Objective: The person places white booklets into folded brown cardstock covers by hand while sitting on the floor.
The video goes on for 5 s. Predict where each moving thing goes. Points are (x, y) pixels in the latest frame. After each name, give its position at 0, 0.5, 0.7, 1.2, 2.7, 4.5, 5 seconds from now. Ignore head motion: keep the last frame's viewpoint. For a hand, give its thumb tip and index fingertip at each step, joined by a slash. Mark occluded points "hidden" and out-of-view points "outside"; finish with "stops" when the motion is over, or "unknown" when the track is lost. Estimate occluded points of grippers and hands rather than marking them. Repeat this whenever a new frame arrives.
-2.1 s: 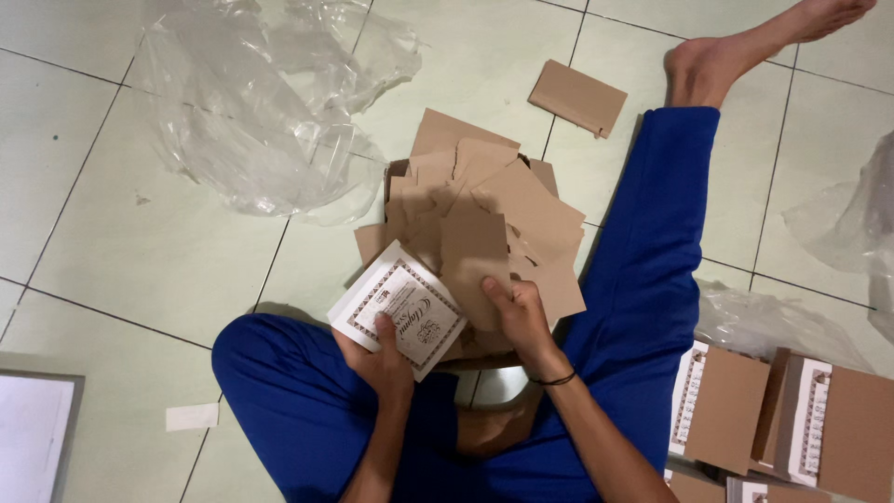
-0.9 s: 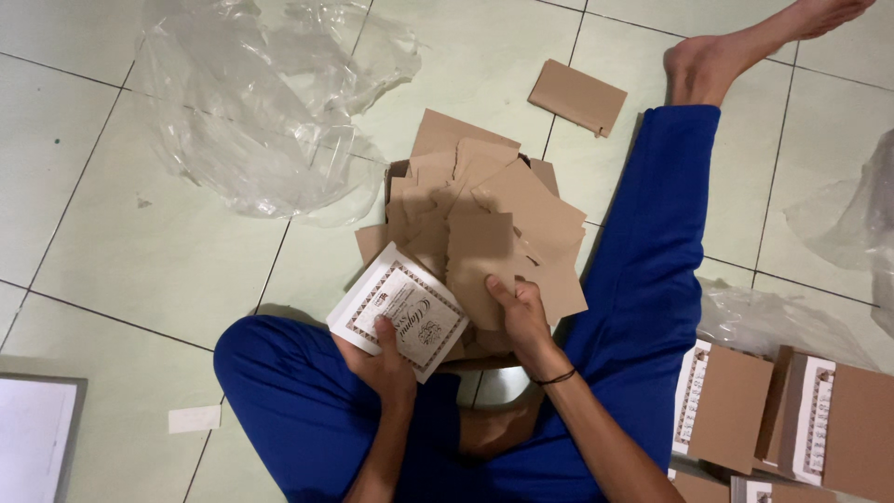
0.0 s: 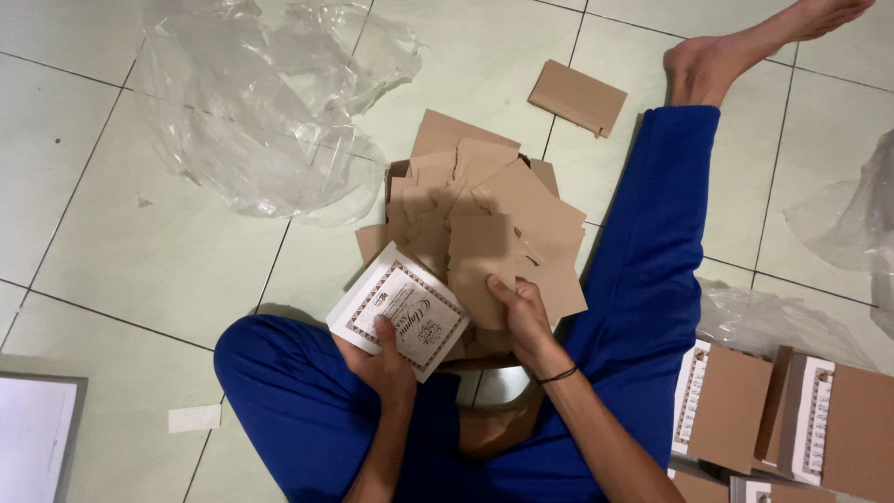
white booklet with ornate border: (398, 312) (396, 311) (394, 312) (395, 312) (374, 316) hidden outside
brown cardstock cover with torn edge: (482, 267) (487, 265) (485, 261) (486, 258) (519, 228) hidden hidden
left hand: (388, 315)/(354, 307) (383, 316)/(350, 309) (382, 316)/(350, 311) (382, 317)/(350, 311) (356, 315)/(321, 311) outside (743, 481)/(758, 489)
right hand: (488, 276)/(483, 287) (497, 274)/(491, 284) (485, 276)/(482, 291) (483, 278)/(481, 300) (530, 269)/(517, 289) unknown

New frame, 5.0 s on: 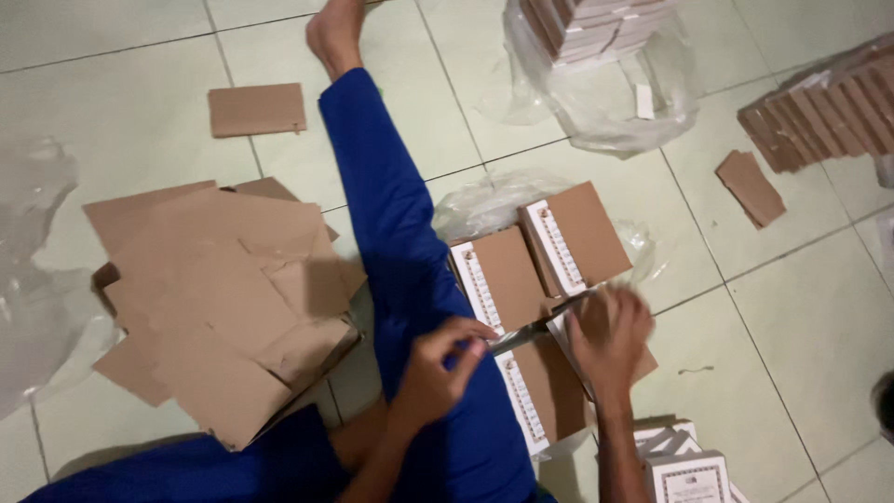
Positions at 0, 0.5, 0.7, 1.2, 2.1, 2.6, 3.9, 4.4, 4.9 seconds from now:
white booklet with ornate border: (594, 340) (555, 245) (550, 247) (177, 358) (200, 388) (191, 395) (214, 401) (229, 398) (229, 401)
folded brown cardstock cover: (615, 335) (553, 246) (540, 248) (198, 329) (205, 348) (255, 331) (259, 346) (294, 343) (298, 348)
left hand: (479, 343)/(493, 340) (367, 300)/(372, 293) (385, 308)/(384, 287) (168, 358)/(142, 341) (164, 381)/(143, 381) (157, 392)/(125, 395) (190, 392)/(187, 401) (204, 386)/(196, 385) (198, 392)/(192, 384)
right hand: (573, 312)/(614, 288) (507, 283)/(579, 238) (476, 302)/(519, 247) (210, 387)/(217, 287) (218, 375)/(213, 328) (277, 325)/(251, 320) (250, 319)/(290, 327) (284, 311)/(306, 328) (287, 315)/(291, 328)

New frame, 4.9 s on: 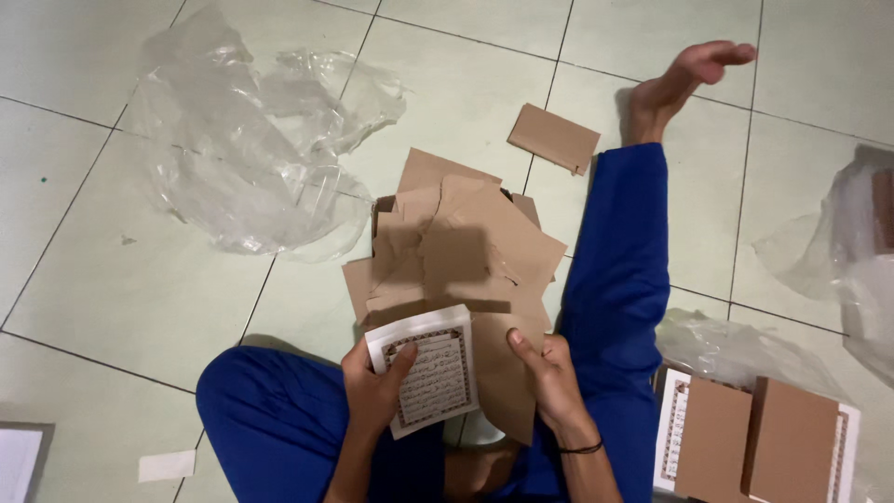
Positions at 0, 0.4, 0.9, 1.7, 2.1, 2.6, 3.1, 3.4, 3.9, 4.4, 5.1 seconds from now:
white booklet with ornate border: (423, 370) (409, 371) (393, 364) (361, 333) (360, 335) (380, 332) (398, 333) (406, 334) (425, 341) stops
folded brown cardstock cover: (506, 370) (492, 372) (477, 361) (408, 296) (413, 291) (445, 290) (475, 299) (473, 317) (493, 320) (500, 316) (509, 322)
left hand: (410, 347)/(405, 335) (391, 346)/(387, 336) (371, 339)/(376, 337) (347, 328)/(326, 320) (350, 328)/(332, 323) (367, 326)/(349, 319) (387, 324)/(371, 311) (397, 326)/(378, 310) (417, 330)/(399, 311) (416, 331)/(400, 313) (418, 343)/(402, 323)
right hand: (513, 335)/(503, 346) (498, 333)/(485, 337) (480, 324)/(469, 344) (427, 351)/(432, 316) (419, 330)/(425, 338) (442, 329)/(448, 314) (471, 333)/(476, 313) (495, 347)/(495, 325) (500, 332)/(509, 348) (505, 330)/(510, 340) (512, 339)/(508, 330)

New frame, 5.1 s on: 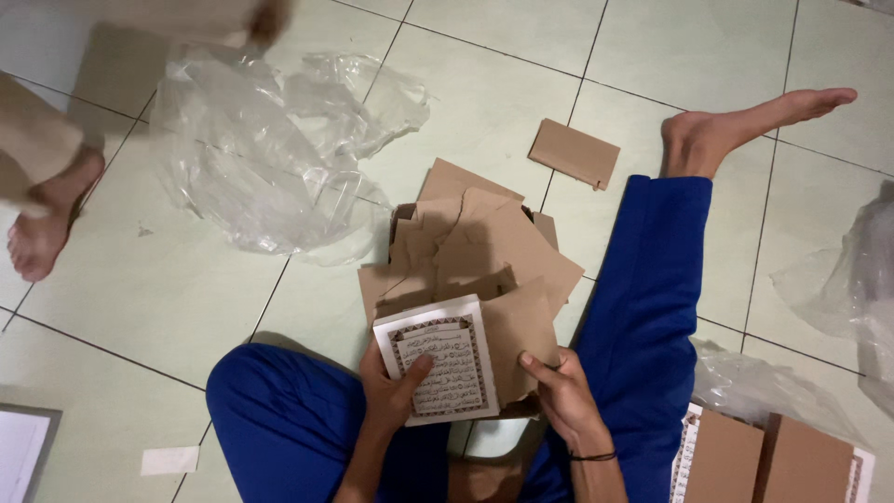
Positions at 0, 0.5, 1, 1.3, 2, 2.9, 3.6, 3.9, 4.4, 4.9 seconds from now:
white booklet with ornate border: (436, 361) (461, 379) (455, 374) (455, 375) (455, 378) (429, 347) (432, 354) (434, 357) stops
folded brown cardstock cover: (520, 341) (548, 386) (538, 376) (540, 378) (543, 384) (511, 321) (511, 307) (514, 311) (511, 309) (522, 317)
left hand: (428, 358)/(413, 335) (451, 372)/(439, 349) (447, 368)/(432, 340) (447, 368)/(437, 340) (446, 370)/(436, 343) (415, 347)/(394, 334) (418, 356)/(396, 343) (418, 360)/(397, 347) (417, 358)/(398, 341) (425, 356)/(405, 340)
right hand: (523, 359)/(518, 349) (538, 377)/(540, 363) (540, 355)/(534, 355) (541, 356)/(536, 354) (545, 355)/(536, 349) (516, 345)/(517, 340) (523, 340)/(525, 338) (525, 342)/(523, 346) (524, 344)/(516, 334) (519, 342)/(528, 325)

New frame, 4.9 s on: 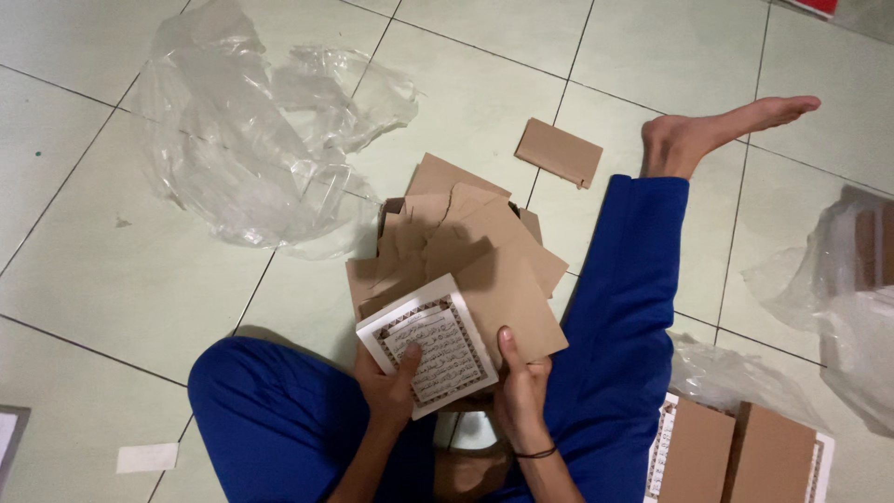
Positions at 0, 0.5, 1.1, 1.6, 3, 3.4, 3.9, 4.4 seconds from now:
white booklet with ornate border: (427, 347) (436, 357) (471, 399) (479, 401) (435, 402) (451, 364) (450, 359) (432, 357)
folded brown cardstock cover: (508, 307) (509, 309) (548, 325) (554, 322) (475, 350) (475, 350) (474, 356) (449, 348)
left hand: (413, 346)/(393, 330) (421, 360)/(402, 345) (473, 415)/(460, 377) (478, 413)/(478, 385) (427, 435)/(444, 376) (467, 415)/(463, 376) (420, 353)/(417, 322) (422, 354)/(421, 355)
right hand: (506, 332)/(514, 316) (510, 334)/(497, 327) (547, 345)/(540, 324) (557, 342)/(546, 325) (524, 342)/(518, 366) (514, 394)/(486, 348) (492, 397)/(486, 355) (425, 380)/(456, 329)

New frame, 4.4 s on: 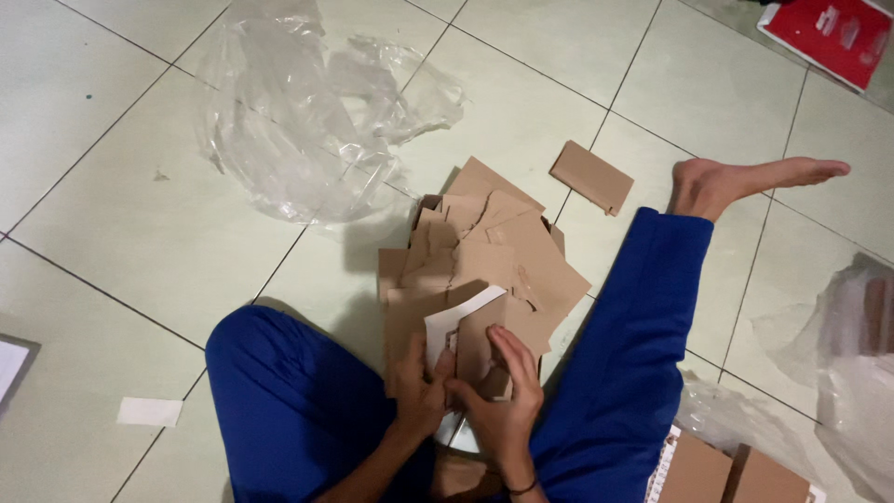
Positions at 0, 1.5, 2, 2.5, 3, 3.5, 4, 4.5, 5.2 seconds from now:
white booklet with ornate border: (458, 356) (458, 345) (445, 354) (457, 354) (457, 355) (460, 354) (461, 355) (445, 353) (441, 349)
folded brown cardstock cover: (479, 349) (520, 355) (512, 361) (522, 367) (522, 369) (523, 369) (524, 369) (522, 361) (520, 348)
left hand: (447, 352)/(444, 353) (441, 352)/(434, 332) (448, 346)/(430, 331) (450, 352)/(437, 338) (453, 352)/(440, 346) (455, 351)/(442, 344) (454, 351)/(440, 338) (439, 340)/(430, 331) (431, 340)/(421, 331)
right hand: (450, 377)/(490, 332) (506, 350)/(525, 331) (512, 354)/(521, 380) (530, 348)/(541, 384) (530, 347)/(539, 382) (535, 346)/(529, 367) (538, 344)/(526, 345) (525, 344)/(527, 359) (524, 346)/(524, 379)

